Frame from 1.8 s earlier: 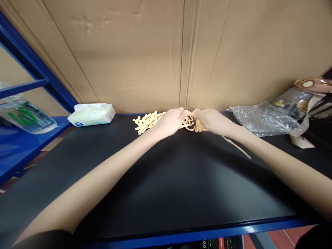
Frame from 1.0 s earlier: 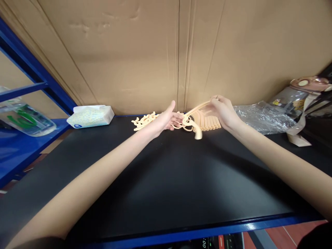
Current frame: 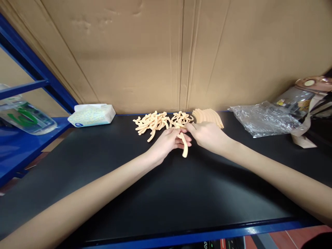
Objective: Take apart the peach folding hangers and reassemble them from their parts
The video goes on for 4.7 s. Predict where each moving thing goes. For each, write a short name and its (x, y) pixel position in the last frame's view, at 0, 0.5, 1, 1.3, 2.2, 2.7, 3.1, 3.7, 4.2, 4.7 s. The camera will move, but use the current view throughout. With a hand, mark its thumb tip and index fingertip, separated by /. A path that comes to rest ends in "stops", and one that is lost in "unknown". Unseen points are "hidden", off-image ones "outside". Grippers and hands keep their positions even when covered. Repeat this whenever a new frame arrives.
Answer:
peach notched hanger extension: (182, 138) (167, 135) (153, 132) (147, 131) stops
peach curved hanger arm: (186, 127) (205, 105) hidden hidden hidden hidden hidden hidden hidden hidden
left hand: (181, 128)/(184, 134) (157, 114)/(159, 124) (150, 116)/(146, 113) (171, 140)/(171, 130) (178, 160)/(181, 144) stops
right hand: (196, 132)/(189, 133) (204, 106)/(202, 110) (214, 118)/(207, 117) (214, 119)/(205, 118) (190, 156)/(183, 139) (192, 154)/(184, 140) (191, 153)/(184, 140) (192, 145)/(186, 136) (205, 112)/(209, 107) (204, 114)/(209, 110)

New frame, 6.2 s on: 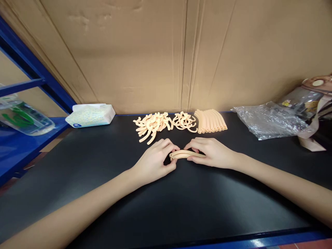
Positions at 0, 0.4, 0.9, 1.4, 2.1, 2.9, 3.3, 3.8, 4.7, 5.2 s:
peach curved hanger arm: (188, 155) (187, 161) (190, 162) (190, 164) (190, 163) (192, 165) stops
peach curved hanger arm: (188, 152) (187, 157) (188, 157) stops
peach hanger hook: hidden hidden hidden hidden (177, 133) (172, 142) (171, 147) (168, 148) stops
left hand: (175, 159)/(180, 155) (175, 168)/(182, 161) (178, 165)/(181, 159) (179, 164)/(181, 159) (179, 164)/(181, 158) (178, 157)/(178, 152) (173, 150)/(177, 147) (175, 156)/(173, 148) (150, 135)/(142, 137) (145, 136)/(143, 137)
right hand: (189, 158)/(187, 153) (188, 165)/(193, 159) (187, 154)/(190, 153) (188, 128)/(189, 129) (184, 140)/(185, 142) (180, 153)/(180, 153) (181, 151)/(178, 150) (183, 150)/(181, 149) stops

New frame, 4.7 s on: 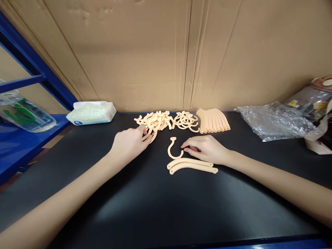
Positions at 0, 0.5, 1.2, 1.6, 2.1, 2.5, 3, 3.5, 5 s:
peach notched hanger extension: (149, 132) (149, 130) (167, 136) (176, 145) (178, 145) (179, 145) (197, 145) stops
left hand: (151, 134)/(143, 136) (146, 135)/(143, 136) (161, 143)/(157, 142) (168, 152)/(163, 152) (169, 152)/(164, 152) (169, 152)/(166, 151) (157, 129)/(153, 130) (158, 130)/(154, 131) (178, 154)/(176, 153)
right hand: (186, 149)/(183, 149) (186, 149)/(183, 149) (186, 145)/(182, 137) (187, 143)/(184, 138) (186, 145)/(183, 138) (187, 142)/(185, 141) (205, 143)/(205, 141) (206, 143)/(206, 142) (208, 148)/(202, 139)

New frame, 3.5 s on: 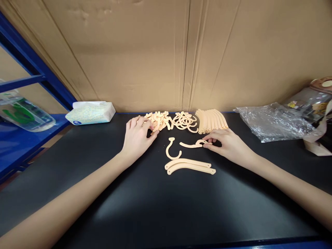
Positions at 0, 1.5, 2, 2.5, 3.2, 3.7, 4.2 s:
left hand: (157, 130)/(153, 131) (176, 155)/(174, 154) (177, 157)/(180, 151) (179, 162)/(186, 147) (180, 164)/(185, 146) stops

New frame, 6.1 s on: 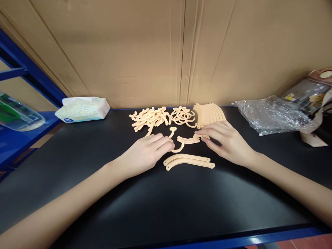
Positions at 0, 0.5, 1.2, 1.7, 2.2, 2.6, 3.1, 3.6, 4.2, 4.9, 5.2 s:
peach curved hanger arm: (190, 162) (190, 162) (190, 162) (190, 162) (190, 162) (190, 162) (190, 162) (193, 181) (156, 150) (168, 154) (168, 152)
peach hanger hook: (172, 142) (189, 163) (188, 163) (187, 146) (194, 136) (199, 134) (198, 135) (197, 135) (197, 136) (196, 138) (199, 136)
left hand: (166, 148)/(170, 150) (183, 174)/(186, 175) (184, 175)/(188, 177) (179, 160)/(175, 158) (176, 153)/(186, 145) (165, 148)/(161, 156) (173, 166)/(169, 165) (172, 165)/(170, 165) (168, 137)/(170, 146) (179, 155)/(172, 161) (181, 159)/(180, 160)
right hand: (204, 139)/(196, 135) (195, 153)/(187, 149) (193, 155)/(190, 151) (194, 156)/(194, 152) (194, 149)/(197, 155) (198, 142)/(202, 149) (198, 141)/(198, 142) (197, 144)/(197, 143) (196, 145)/(198, 146) stops

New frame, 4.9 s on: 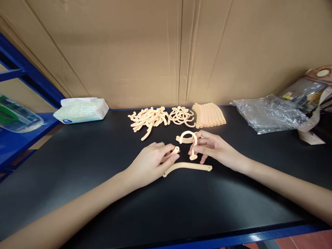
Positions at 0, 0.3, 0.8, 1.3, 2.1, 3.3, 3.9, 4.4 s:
left hand: (178, 155)/(171, 161) (179, 159)/(179, 159) (178, 160)/(183, 158) (178, 157)/(184, 151) (180, 160)/(185, 154) (179, 160)/(182, 156) stops
right hand: (193, 148)/(195, 146) (193, 146)/(194, 145) (193, 146)/(194, 139) (194, 147)/(192, 134) (192, 146)/(191, 134) (192, 145)/(194, 131) stops

